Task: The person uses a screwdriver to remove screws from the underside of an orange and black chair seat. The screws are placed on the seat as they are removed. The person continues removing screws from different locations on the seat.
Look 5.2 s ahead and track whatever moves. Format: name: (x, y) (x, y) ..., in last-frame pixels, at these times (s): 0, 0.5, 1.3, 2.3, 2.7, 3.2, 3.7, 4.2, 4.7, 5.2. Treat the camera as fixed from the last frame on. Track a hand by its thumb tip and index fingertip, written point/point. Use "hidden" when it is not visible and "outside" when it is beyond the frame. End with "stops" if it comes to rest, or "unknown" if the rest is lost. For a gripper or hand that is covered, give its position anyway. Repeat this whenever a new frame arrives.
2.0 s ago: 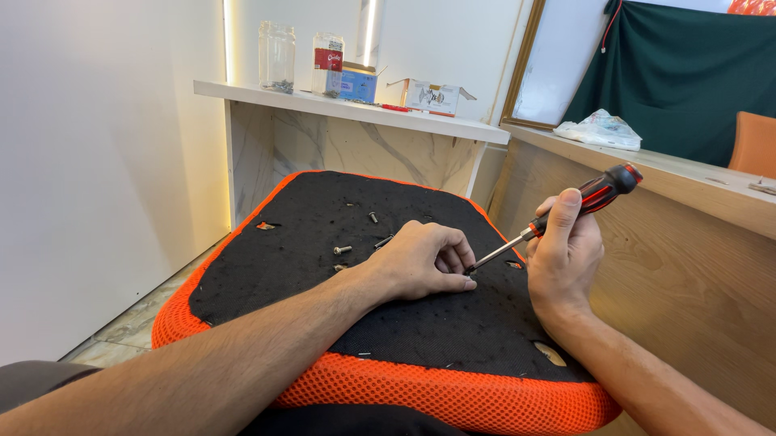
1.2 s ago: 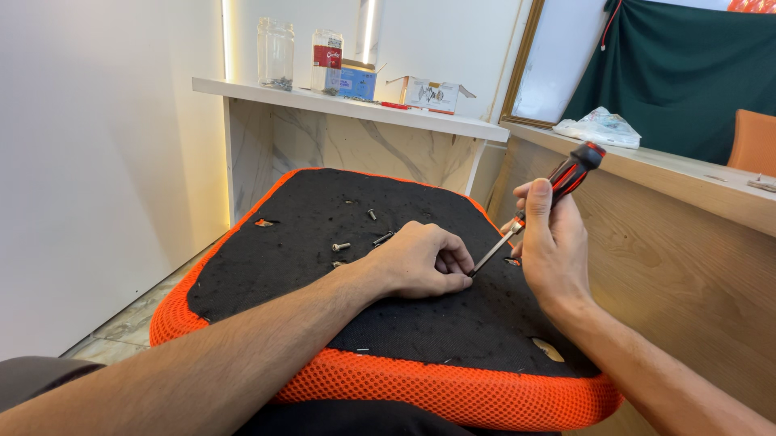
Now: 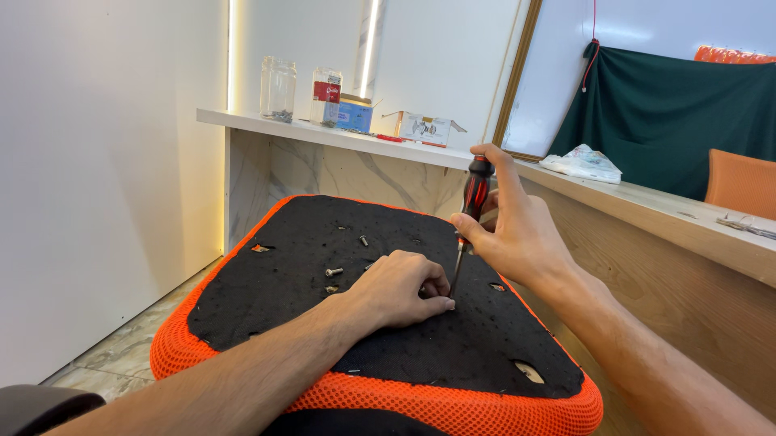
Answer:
red and black screwdriver: (468, 225) (475, 234) (476, 233) (484, 235) (474, 231) (469, 230) (467, 230) (464, 227) (465, 228) (472, 230)
left hand: (449, 307)/(441, 295) (429, 317)/(415, 291) (415, 311)/(392, 284) stops
right hand: (459, 219)/(480, 150) (463, 225)/(503, 159) (466, 227)/(497, 157) (479, 226)/(506, 155) (461, 219)/(484, 149) (461, 227)/(484, 159) (455, 219)/(479, 148) (457, 223)/(463, 145) (446, 214)/(474, 146) (460, 212)/(486, 151)

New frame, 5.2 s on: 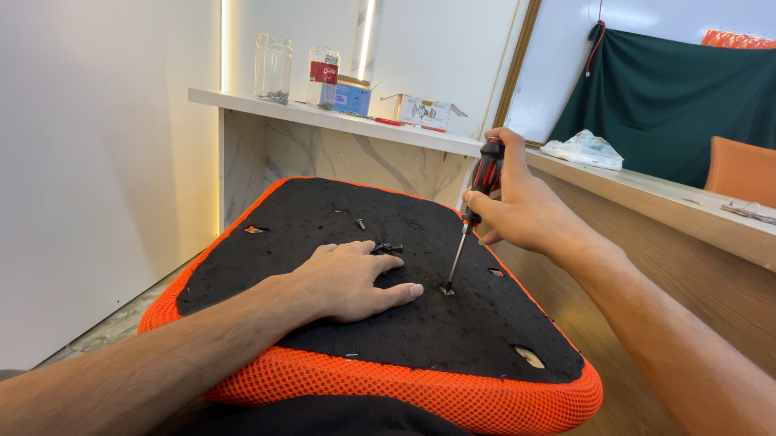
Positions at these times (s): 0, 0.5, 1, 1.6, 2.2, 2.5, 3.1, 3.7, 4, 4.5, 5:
right hand: (462, 194)/(489, 132) (456, 201)/(467, 125) (444, 198)/(461, 125) (458, 192)/(476, 126) (454, 199)/(480, 132) (455, 196)/(478, 126) (456, 193)/(478, 126) (461, 193)/(493, 132) (454, 200)/(484, 128) (455, 202)/(481, 128) (458, 193)/(480, 129)

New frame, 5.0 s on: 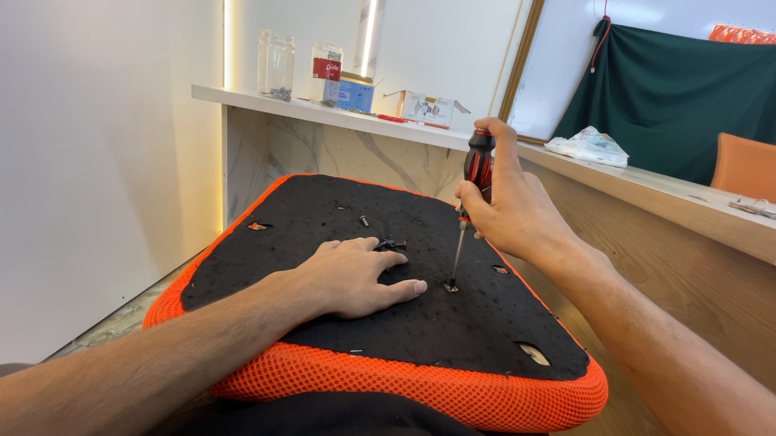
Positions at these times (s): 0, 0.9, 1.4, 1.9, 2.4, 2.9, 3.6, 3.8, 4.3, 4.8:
right hand: (463, 188)/(486, 123) (470, 181)/(493, 123) (457, 196)/(477, 127) (455, 198)/(482, 129) (460, 192)/(485, 119) (465, 196)/(495, 127) (469, 200)/(499, 131) (462, 201)/(491, 125) (471, 206)/(512, 137) (468, 201)/(489, 130)

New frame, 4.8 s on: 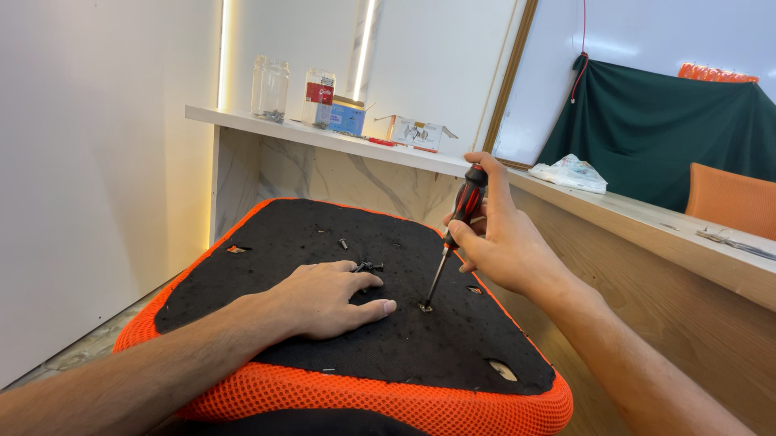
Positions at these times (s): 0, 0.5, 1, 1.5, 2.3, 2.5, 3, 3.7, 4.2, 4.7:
red and black screwdriver: (453, 235) (451, 238) (452, 238) (441, 234) (450, 234) (454, 234) (456, 237) (450, 235) (439, 236) (420, 238)
right hand: (451, 227)/(472, 160) (444, 228)/(472, 158) (442, 233)/(476, 163) (431, 231)/(446, 147) (443, 230)/(475, 153) (446, 230)/(485, 161) (450, 223)/(482, 157) (438, 230)/(462, 154) (434, 229)/(447, 156) (408, 237)/(410, 165)

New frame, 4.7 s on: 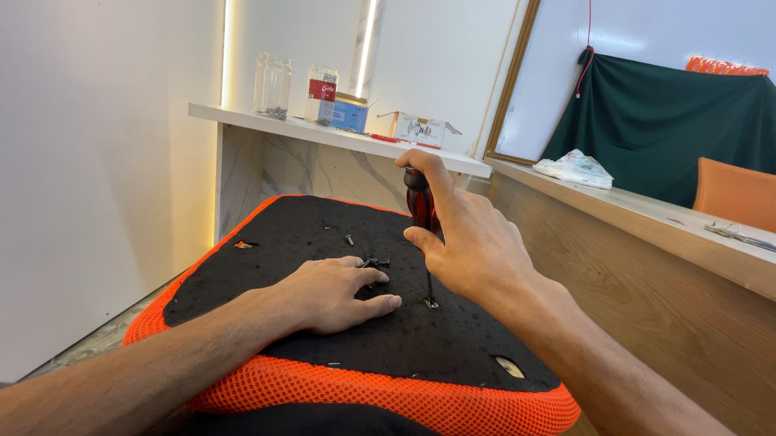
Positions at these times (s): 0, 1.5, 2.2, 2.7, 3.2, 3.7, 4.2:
red and black screwdriver: (423, 234) (454, 235) (447, 233) (457, 234) (465, 237) (455, 234) (465, 236)
right hand: (411, 233)/(412, 160) (444, 230)/(474, 156) (436, 233)/(462, 157) (446, 229)/(482, 162) (455, 219)/(490, 154) (445, 225)/(470, 152) (459, 228)/(493, 167)

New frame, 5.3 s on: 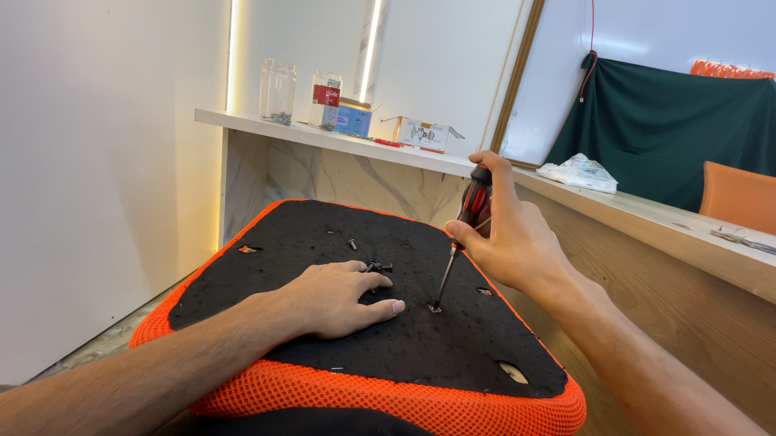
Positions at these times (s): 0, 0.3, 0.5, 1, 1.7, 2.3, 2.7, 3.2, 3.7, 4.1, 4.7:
red and black screwdriver: (460, 236) (464, 238) (466, 238) (461, 236) (482, 246) (499, 292) (503, 285) (452, 285) stops
left hand: (397, 307)/(381, 288) (396, 309)/(381, 289) (396, 309)/(381, 288) (396, 308)/(382, 288) (398, 309)/(382, 290) (397, 309)/(382, 288) (389, 304)/(376, 280) (351, 286)/(342, 261) (304, 278)/(324, 254) (313, 279)/(324, 272) (316, 279)/(331, 273)
right hand: (453, 229)/(480, 159) (457, 229)/(487, 158) (457, 231)/(495, 165) (457, 219)/(473, 154) (478, 229)/(523, 181) (509, 276)/(549, 269) (516, 268)/(556, 267) (469, 263)/(471, 267) (469, 263)/(469, 270) stops

